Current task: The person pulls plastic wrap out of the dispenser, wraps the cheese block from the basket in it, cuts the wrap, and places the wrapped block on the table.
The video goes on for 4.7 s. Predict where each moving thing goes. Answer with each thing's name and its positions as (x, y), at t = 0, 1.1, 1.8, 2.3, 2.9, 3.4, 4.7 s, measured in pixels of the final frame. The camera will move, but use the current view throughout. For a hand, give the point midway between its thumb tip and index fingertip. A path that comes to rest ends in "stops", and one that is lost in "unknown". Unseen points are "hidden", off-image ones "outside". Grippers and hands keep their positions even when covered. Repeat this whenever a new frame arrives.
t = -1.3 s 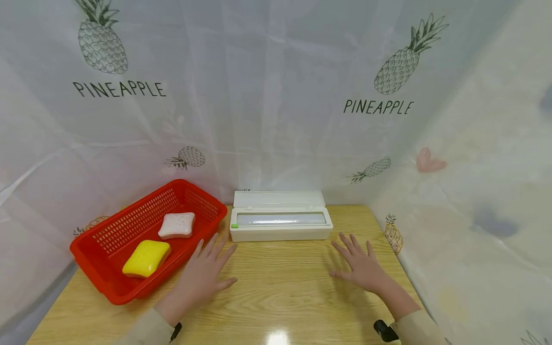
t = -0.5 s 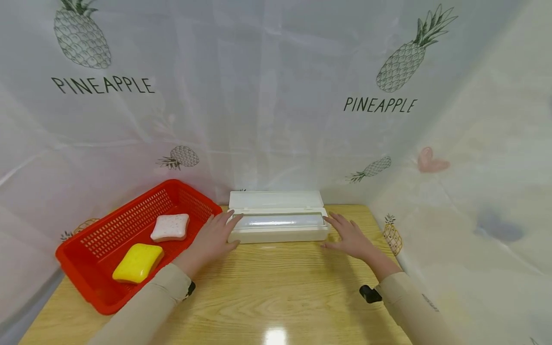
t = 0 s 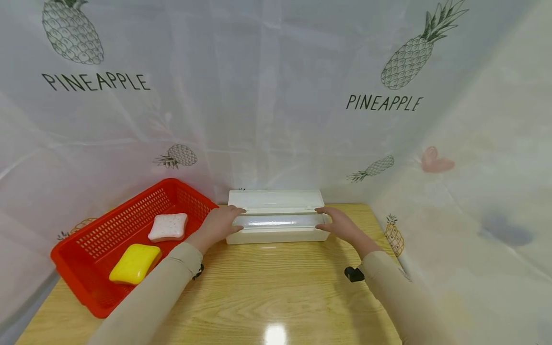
clear plastic wrap sheet: (278, 221) (278, 221) (279, 220) (279, 217) (280, 211) (281, 205) (285, 184)
left hand: (243, 222) (240, 223) (238, 223) (237, 217) (236, 204) (234, 190) (227, 147)
right hand: (318, 221) (314, 220) (321, 219) (324, 213) (330, 199) (336, 185) (356, 145)

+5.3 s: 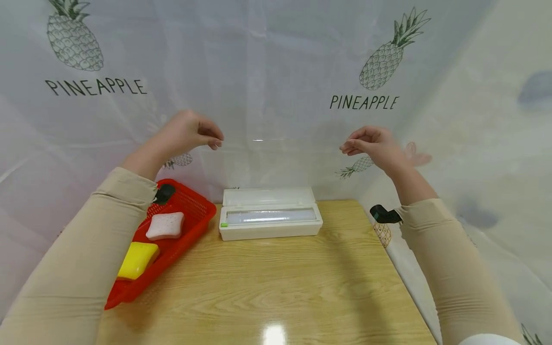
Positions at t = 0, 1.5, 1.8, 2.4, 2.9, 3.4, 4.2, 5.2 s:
clear plastic wrap sheet: (276, 176) (279, 266) (278, 275) (277, 280) (275, 279) (274, 278) (275, 283) (275, 283)
left hand: (218, 143) (227, 339) outside outside outside outside (195, 292) (147, 249)
right hand: (352, 140) (367, 305) (362, 321) (348, 344) outside (341, 344) (313, 295) (227, 295)

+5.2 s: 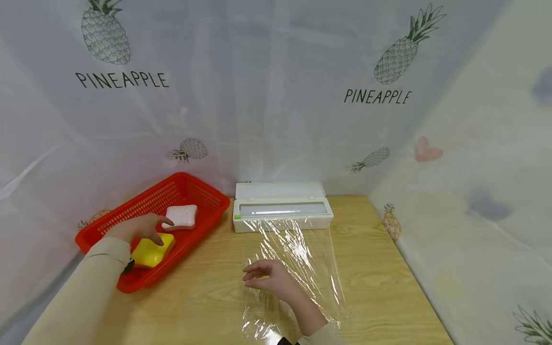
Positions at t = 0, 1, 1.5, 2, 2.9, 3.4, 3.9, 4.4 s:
yellow cheese block: (152, 250) (151, 250) (158, 225) (196, 229) (277, 259) (288, 263) (290, 272) (291, 278)
left hand: (165, 239) (157, 243) (157, 223) (189, 230) (264, 260) (273, 273) (277, 282) (278, 289)
right hand: (244, 283) (232, 266) (244, 265) (254, 267) (291, 274) (303, 273) (305, 281) (306, 286)

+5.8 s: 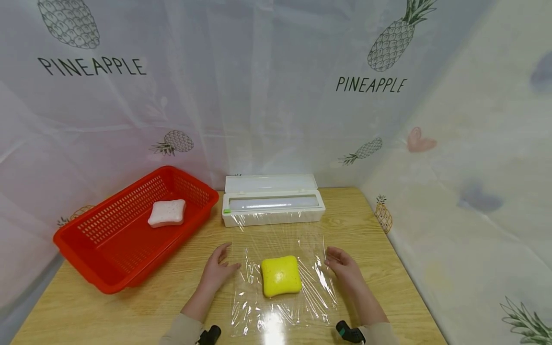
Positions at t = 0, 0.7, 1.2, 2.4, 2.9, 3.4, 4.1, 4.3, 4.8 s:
left hand: (235, 257) (243, 265) (240, 292) (239, 320) (235, 326) (237, 338) (229, 339) (232, 333) (233, 313)
right hand: (329, 258) (322, 265) (329, 292) (337, 319) (341, 323) (341, 323) (345, 325) (344, 320) (342, 298)

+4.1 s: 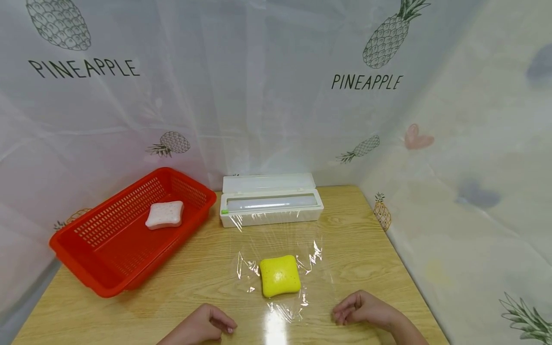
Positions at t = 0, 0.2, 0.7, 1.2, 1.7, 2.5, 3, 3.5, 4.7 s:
clear plastic wrap sheet: (279, 270) (279, 268) (278, 262) stops
left hand: (228, 340) (231, 334) (232, 314) (232, 301) (233, 291) (236, 293) (236, 291) (238, 294) (235, 301)
right hand: (344, 323) (344, 319) (341, 296) (337, 289) (334, 282) (330, 284) (330, 283) (328, 284) (334, 289)

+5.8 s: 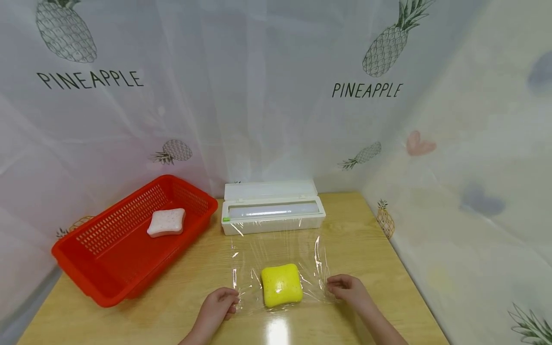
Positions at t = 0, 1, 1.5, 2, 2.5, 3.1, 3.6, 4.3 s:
yellow cheese block: (281, 286) (280, 285) (281, 282) (281, 275) (282, 268) (282, 259) (280, 254) (279, 253)
clear plastic wrap sheet: (279, 267) (277, 266) (276, 265) (276, 261) (276, 255) (278, 249) (284, 247) (285, 246)
left hand: (236, 301) (274, 304) (275, 303) (276, 295) (277, 275) (274, 260) (273, 256) (272, 252)
right hand: (331, 289) (291, 307) (291, 295) (290, 280) (289, 265) (295, 264) (318, 259) (323, 253)

